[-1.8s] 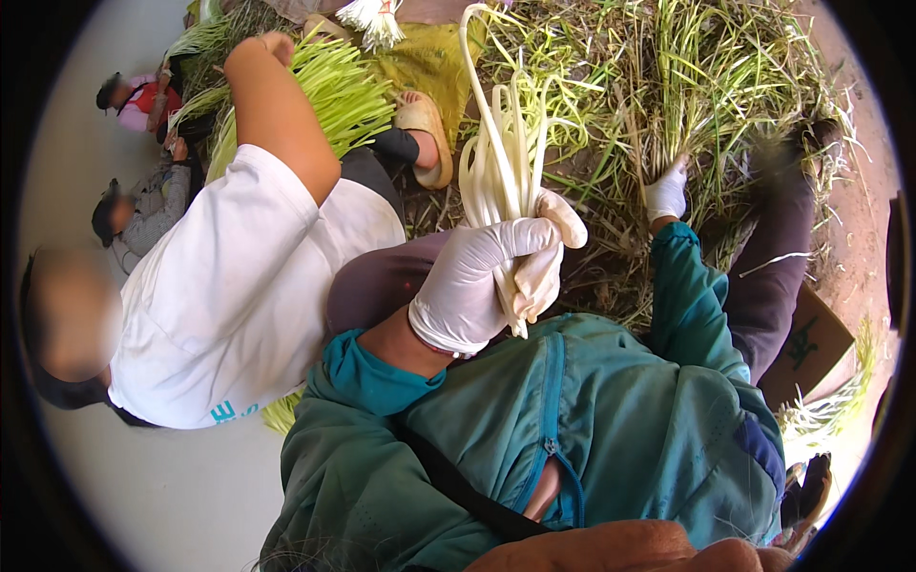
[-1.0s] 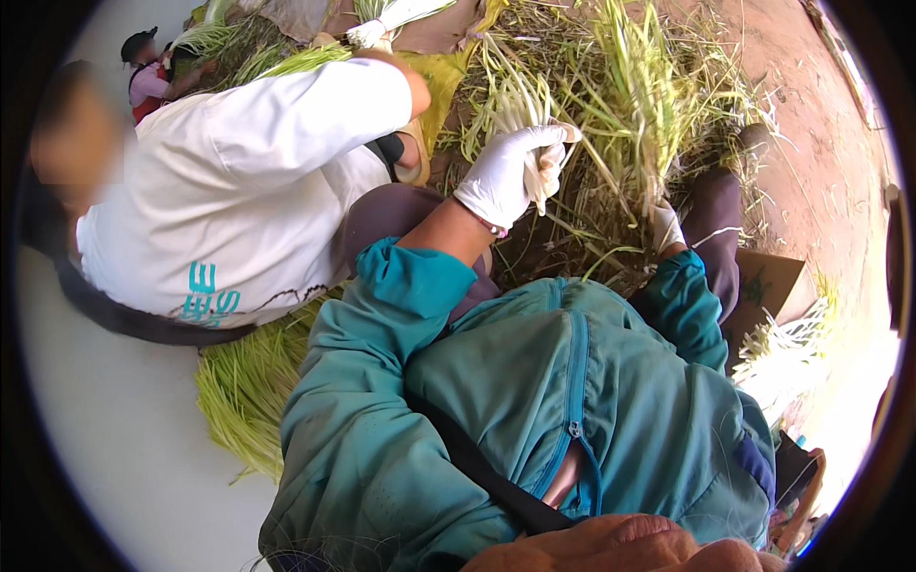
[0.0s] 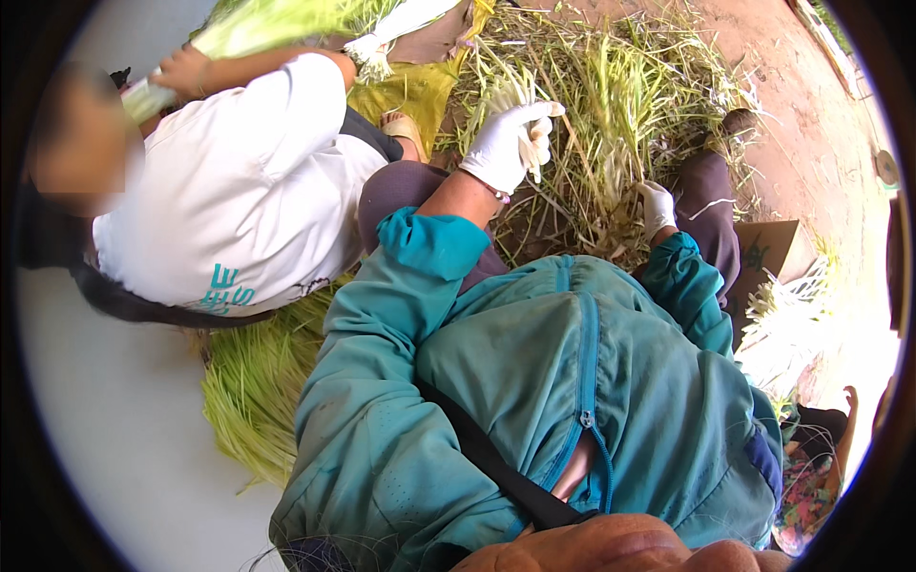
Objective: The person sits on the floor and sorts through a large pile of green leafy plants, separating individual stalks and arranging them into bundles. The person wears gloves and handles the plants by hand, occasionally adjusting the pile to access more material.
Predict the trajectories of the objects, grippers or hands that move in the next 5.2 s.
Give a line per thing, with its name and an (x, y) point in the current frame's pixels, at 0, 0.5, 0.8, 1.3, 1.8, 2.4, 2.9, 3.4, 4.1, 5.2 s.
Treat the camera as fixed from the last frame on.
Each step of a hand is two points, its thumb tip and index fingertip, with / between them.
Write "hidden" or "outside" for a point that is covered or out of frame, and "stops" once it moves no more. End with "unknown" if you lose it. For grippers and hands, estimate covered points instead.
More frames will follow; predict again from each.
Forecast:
bundle of peeled white stalks: (518, 109) (503, 103) (534, 144) (539, 161) (540, 156) (525, 147) (537, 152) (564, 172) (542, 160) (538, 162)
single leafy stalk: hidden (705, 163) (640, 177) (581, 196) (581, 168) (564, 165) (577, 159) (606, 168) (582, 183) (592, 145)
left hand: (538, 104)/(556, 109) (518, 101)/(549, 72) (560, 135)/(578, 143) (567, 164)/(575, 161) (579, 174)/(584, 170) (562, 153)/(570, 152) (574, 172)/(582, 169) (595, 198)/(600, 194) (571, 178)/(566, 176) (547, 190)/(545, 177)
right hand: (638, 178)/(635, 174) (710, 203)/(684, 165) (653, 207)/(641, 192) (588, 246)/(577, 229) (593, 199)/(580, 183) (599, 241)/(598, 237) (620, 163)/(604, 160) (629, 159)/(620, 155) (720, 161)/(710, 147) (717, 187)/(699, 178)

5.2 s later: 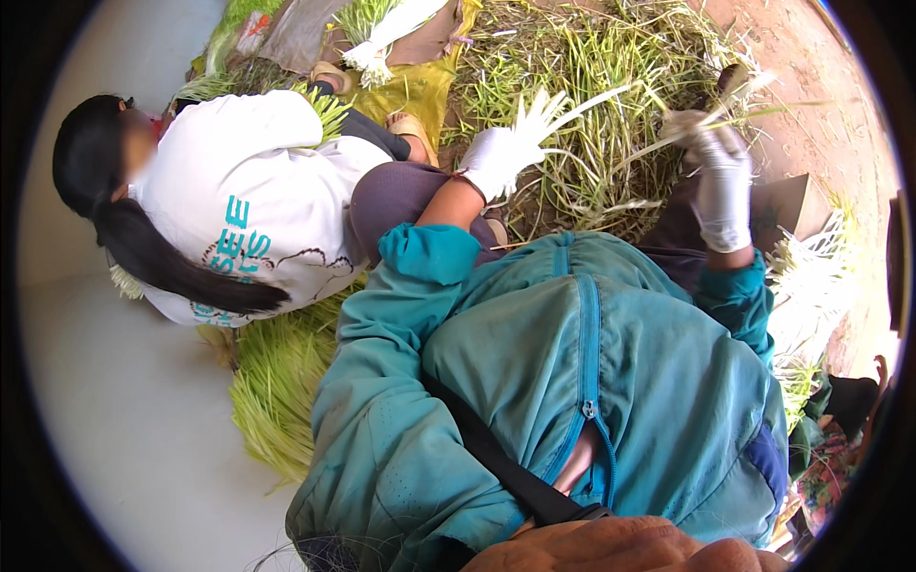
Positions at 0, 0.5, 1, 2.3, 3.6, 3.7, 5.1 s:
bundle of peeled white stalks: (530, 132) (553, 151) (537, 142) (512, 133) (509, 104) (509, 104) (517, 126)
single leafy stalk: (580, 110) (573, 132) (560, 131) (549, 132) hidden hidden hidden
left hand: (541, 157)/(539, 146) (576, 159)/(580, 159) (558, 147)/(566, 146) (532, 124)/(549, 115) (529, 96)/(553, 102) (530, 97)/(553, 103) (544, 124)/(563, 122)
right hand: (699, 124)/(681, 120) (593, 142)/(584, 140) (596, 152)/(594, 154) (581, 182)/(571, 194) (609, 166)/(609, 171) (609, 163)/(609, 166) (626, 144)/(617, 141)

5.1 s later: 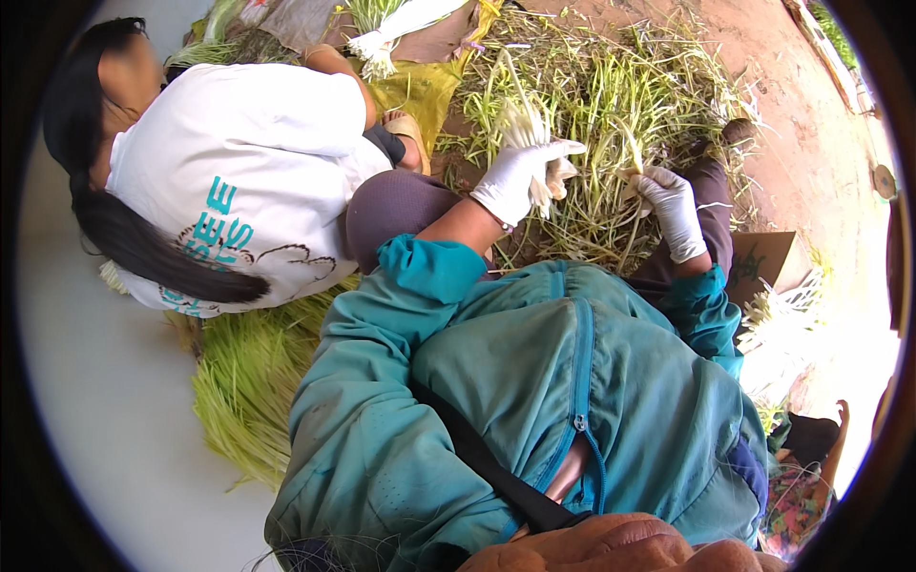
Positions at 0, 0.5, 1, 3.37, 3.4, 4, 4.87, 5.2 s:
bundle of peeled white stalks: (532, 143) (544, 150) (556, 161) (567, 148) (566, 150) (509, 80) (527, 103) (523, 104)
single leafy stalk: (634, 157) (588, 168) (583, 136) (590, 161) (589, 163) hidden hidden hidden
single leafy stalk: hidden hidden hidden hidden hidden hidden (595, 166) (634, 143)
left hand: (562, 145)/(580, 146) (579, 159)/(577, 160) (584, 182)/(581, 177) (594, 161)/(599, 157) (593, 158)/(599, 156) (487, 55)/(524, 44) (549, 99)/(568, 107) (544, 95)/(565, 98)
right hand: (637, 177)/(627, 172) (590, 198)/(595, 187) (583, 173)/(582, 177) (592, 187)/(590, 165) (592, 189)/(589, 167) (606, 253)/(605, 247) (598, 173)/(591, 180) (637, 147)/(622, 142)

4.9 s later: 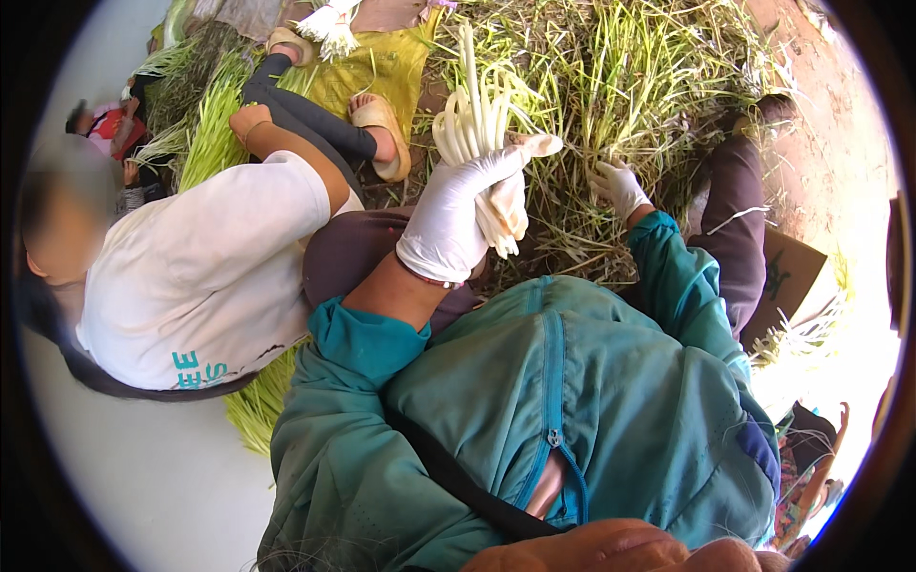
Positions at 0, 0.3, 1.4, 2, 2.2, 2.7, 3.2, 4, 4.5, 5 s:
bundle of peeled white stalks: (481, 150) (476, 151) (474, 203) (490, 182) (484, 183) (473, 183) (493, 197) (518, 195) (530, 196) (455, 174)
single leafy stalk: (601, 143) (646, 150) (599, 198) (542, 179) (541, 174) (533, 173) (549, 195) (570, 185) (576, 186) (555, 197)
left hand: (512, 144)/(546, 143) (505, 139)/(541, 130) (512, 205)/(535, 178) (539, 200)/(555, 182) (537, 203)/(554, 190) (522, 197)/(543, 186) (540, 214)/(551, 195) (557, 229)/(564, 183) (576, 237)/(581, 183) (498, 181)/(520, 169)
right hand: (603, 155)/(597, 158) (648, 158)/(630, 145) (608, 230)/(602, 223) (573, 246)/(575, 237) (615, 221)/(612, 197) (570, 264)/(570, 246) (569, 253)/(556, 251) (565, 240)/(565, 201) (636, 197)/(606, 184) (842, 243)/(833, 217)

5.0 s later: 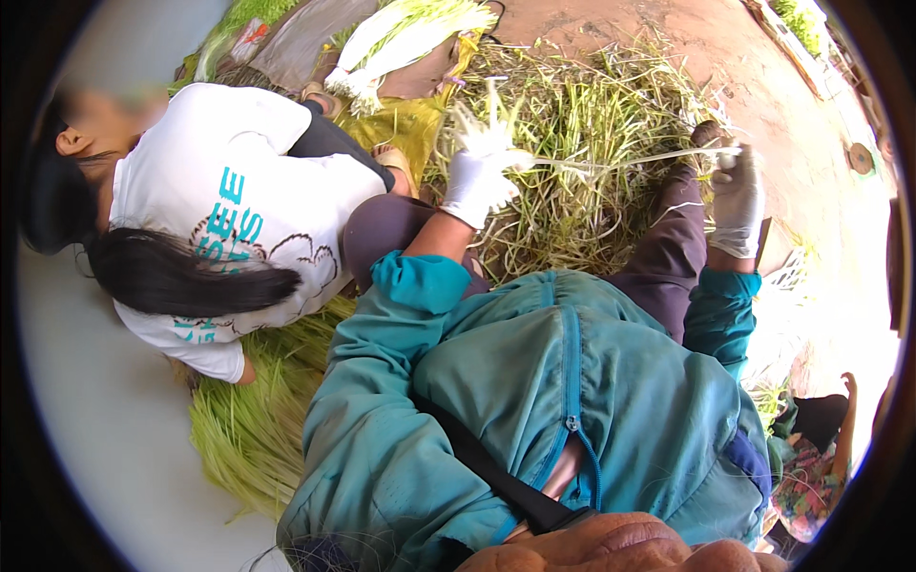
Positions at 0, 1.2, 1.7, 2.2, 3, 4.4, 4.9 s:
bundle of peeled white stalks: (488, 147) (524, 181) (456, 135) (442, 133) (503, 228) (515, 174) (518, 175)
single leafy stalk: (551, 163) (585, 144) (513, 181) (483, 164) hidden hidden hidden
single leafy stalk: hidden hidden hidden hidden hidden (664, 143) (680, 155)
left hand: (516, 150)/(528, 145) (546, 189)/(557, 186) (471, 126)/(489, 123) (445, 114)/(465, 112) (525, 219)/(542, 219) (508, 143)/(528, 132) (505, 136)/(522, 125)
right hand: (749, 153)/(737, 142) (632, 129)/(606, 135) (577, 233)/(572, 251) (587, 251)/(577, 229) (573, 219)/(561, 227) (656, 166)/(652, 167) (653, 156)/(642, 154)

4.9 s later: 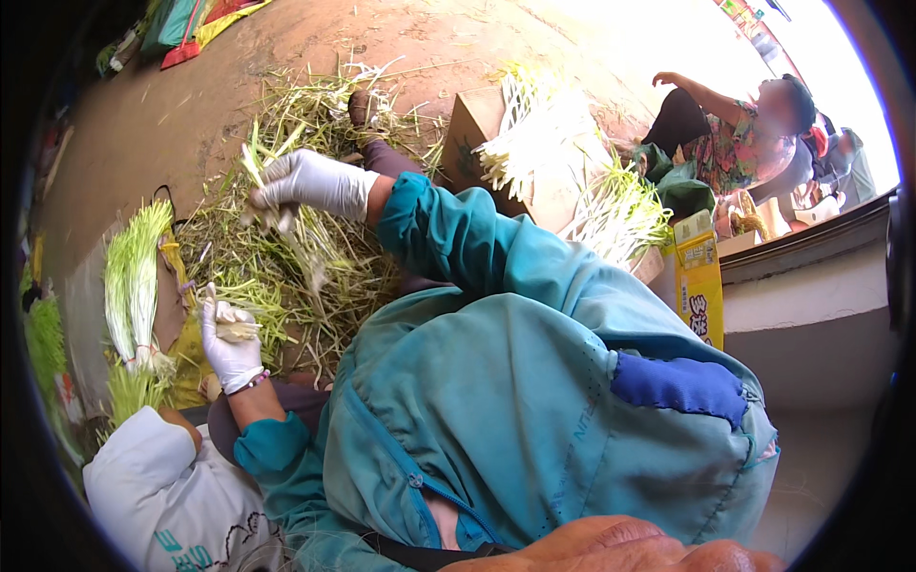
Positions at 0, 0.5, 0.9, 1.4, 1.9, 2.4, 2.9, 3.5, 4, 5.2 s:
bundle of peeled white stalks: (233, 320) (219, 321) (228, 312) (231, 301) (233, 291) (221, 300) (251, 286) (211, 324) (234, 303) (231, 305)
single leafy stalk: (266, 183) (247, 255) (231, 277) (234, 272) (240, 263) (257, 295) (258, 261) (222, 303) (255, 263) (236, 268)
left hand: (198, 311)/(201, 289) (216, 304)/(219, 292) (236, 293)/(243, 289) (247, 293)/(243, 287) (250, 280)/(241, 277) (236, 283)/(240, 285) (267, 277)/(265, 279) (211, 305)/(214, 298) (247, 293)/(250, 278) (248, 293)/(243, 282)
right hand: (249, 212)/(248, 219) (263, 278)/(251, 273) (259, 293)/(253, 282) (248, 275)/(246, 275) (253, 261)/(258, 267) (333, 253)/(336, 250) (268, 260)/(267, 266) (386, 69)/(377, 60) (246, 215)/(243, 226) (257, 275)/(261, 281)

